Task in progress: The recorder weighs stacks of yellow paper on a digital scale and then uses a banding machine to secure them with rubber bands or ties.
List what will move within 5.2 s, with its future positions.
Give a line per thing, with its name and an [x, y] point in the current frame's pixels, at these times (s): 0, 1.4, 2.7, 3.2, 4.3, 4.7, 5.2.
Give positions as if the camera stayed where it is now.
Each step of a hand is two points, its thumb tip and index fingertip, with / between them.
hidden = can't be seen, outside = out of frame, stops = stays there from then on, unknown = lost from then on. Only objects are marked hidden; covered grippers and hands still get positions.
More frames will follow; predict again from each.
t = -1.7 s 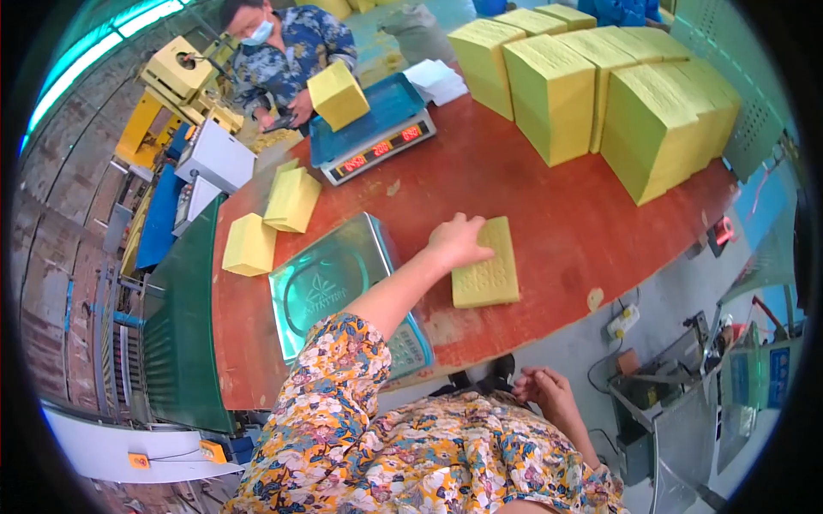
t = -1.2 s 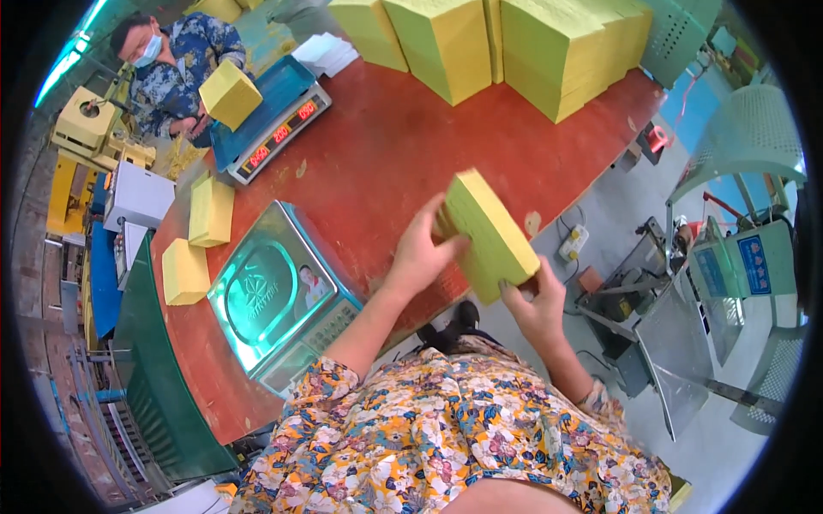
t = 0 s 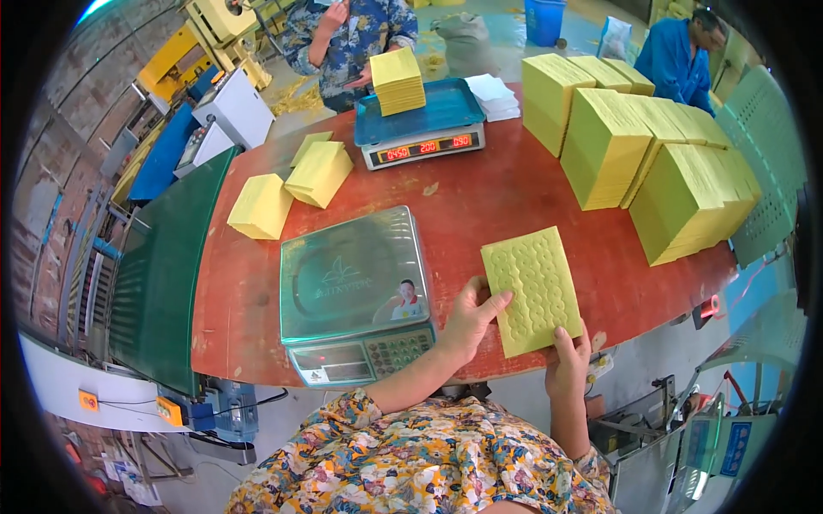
thin stack of yellow paper: [531, 290] [528, 286] [470, 187] [392, 49] [396, 64] stops
left hand: [508, 291]/[505, 281] [492, 302]/[487, 273] [445, 225]/[438, 208] [363, 60]/[368, 65] [367, 75]/[368, 80] [368, 77]/[364, 83] [365, 68]/[341, 75]
right hand: [558, 329]/[562, 309] [537, 308]/[537, 284] [525, 222]/[507, 211] [481, 271]/[476, 257] [481, 270]/[476, 257] stops

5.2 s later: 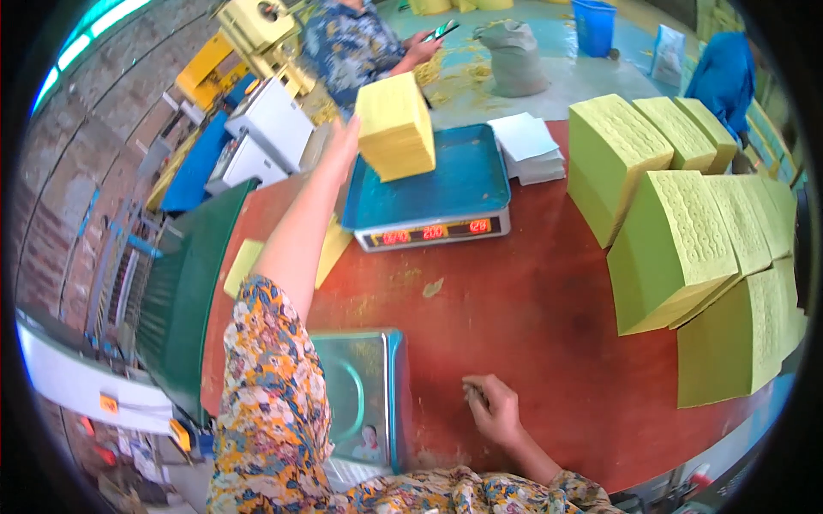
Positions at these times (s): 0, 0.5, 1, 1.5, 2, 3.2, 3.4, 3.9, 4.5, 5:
left hand: [359, 115]/[338, 119] [212, 214]/[205, 209] [222, 275]/[224, 275] [283, 253]/[264, 227] [284, 262]/[264, 234] stops
right hand: [471, 396]/[467, 383] [485, 374]/[478, 365] [477, 441]/[473, 430] [469, 449]/[468, 439] [462, 447]/[462, 437] stops

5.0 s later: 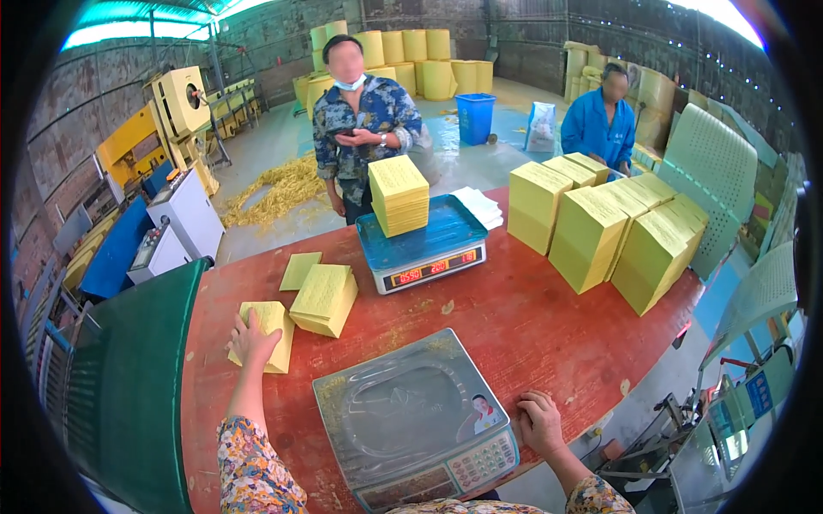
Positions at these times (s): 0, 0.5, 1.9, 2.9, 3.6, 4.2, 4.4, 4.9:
left hand: [279, 336]/[248, 309] [272, 332]/[243, 308] [295, 483]/[273, 474] unknown

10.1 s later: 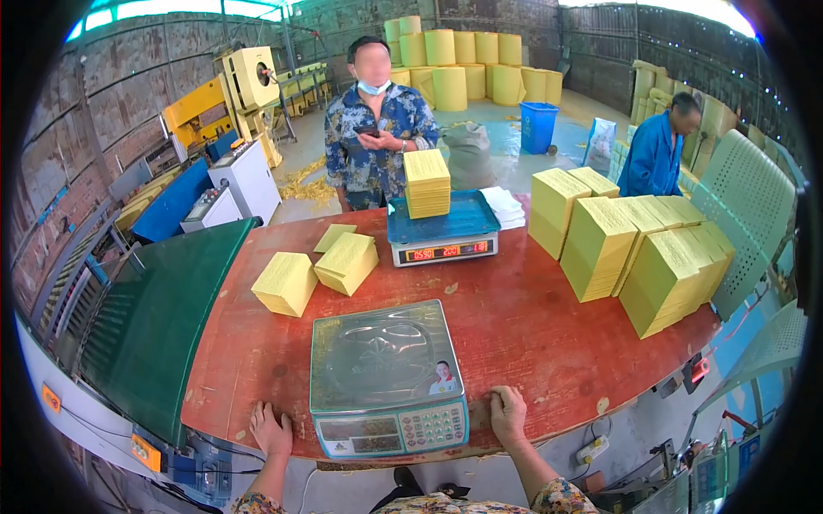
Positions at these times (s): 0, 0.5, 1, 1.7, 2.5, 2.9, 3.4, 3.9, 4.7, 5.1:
thick stack of yellow paper: [284, 283] [284, 283] [284, 283] [284, 283] [284, 283] [284, 283] [284, 283] [285, 296] [263, 452] [243, 405]
left hand: [284, 419]/[268, 406] [284, 418]/[268, 406] [281, 416]/[267, 404] [283, 417]/[267, 404] [289, 417]/[273, 404] [272, 410]/[263, 395] [267, 265]/[263, 254] [306, 297]/[292, 265] [264, 454]/[242, 414] [218, 393]/[245, 392]
right hand: [495, 396]/[493, 392] [498, 397]/[493, 394] [497, 393]/[493, 391] [501, 395]/[494, 394] [515, 393]/[506, 391] [533, 408]/[525, 402] [433, 473]/[427, 464] [328, 466]/[315, 456] [283, 475]/[280, 459] [260, 417]/[267, 412]

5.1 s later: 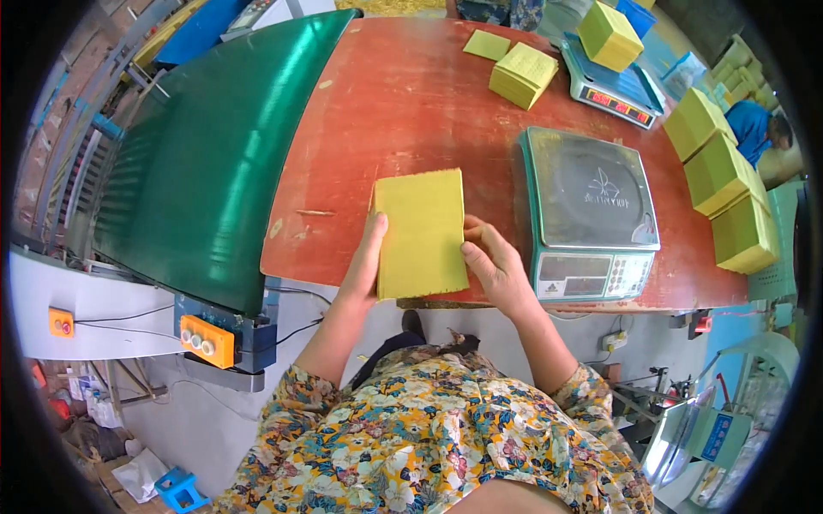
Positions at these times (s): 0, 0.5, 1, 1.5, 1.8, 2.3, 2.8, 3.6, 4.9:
thick stack of yellow paper: [419, 234] [410, 232] [534, 176] [611, 174] [622, 169] stops
uneven stack of yellow paper: [523, 75] [523, 75] [523, 75] [523, 75] [523, 75] [520, 85] [422, 237] [442, 208] [427, 240]
left hand: [374, 218]/[409, 213] [363, 221]/[382, 218] [464, 152]/[508, 158] [567, 156]/[563, 147] [544, 70]/[532, 46] [533, 98]/[532, 63] [436, 255]/[436, 195] [451, 270]/[398, 199] [399, 216]/[415, 213]
right hand: [464, 251]/[463, 243] [453, 240]/[451, 224] [586, 214]/[601, 172] [644, 200]/[649, 174] [653, 208]/[662, 182] [655, 292]/[668, 272] [477, 323]/[465, 317] [476, 263]/[475, 219] [465, 261]/[440, 244]

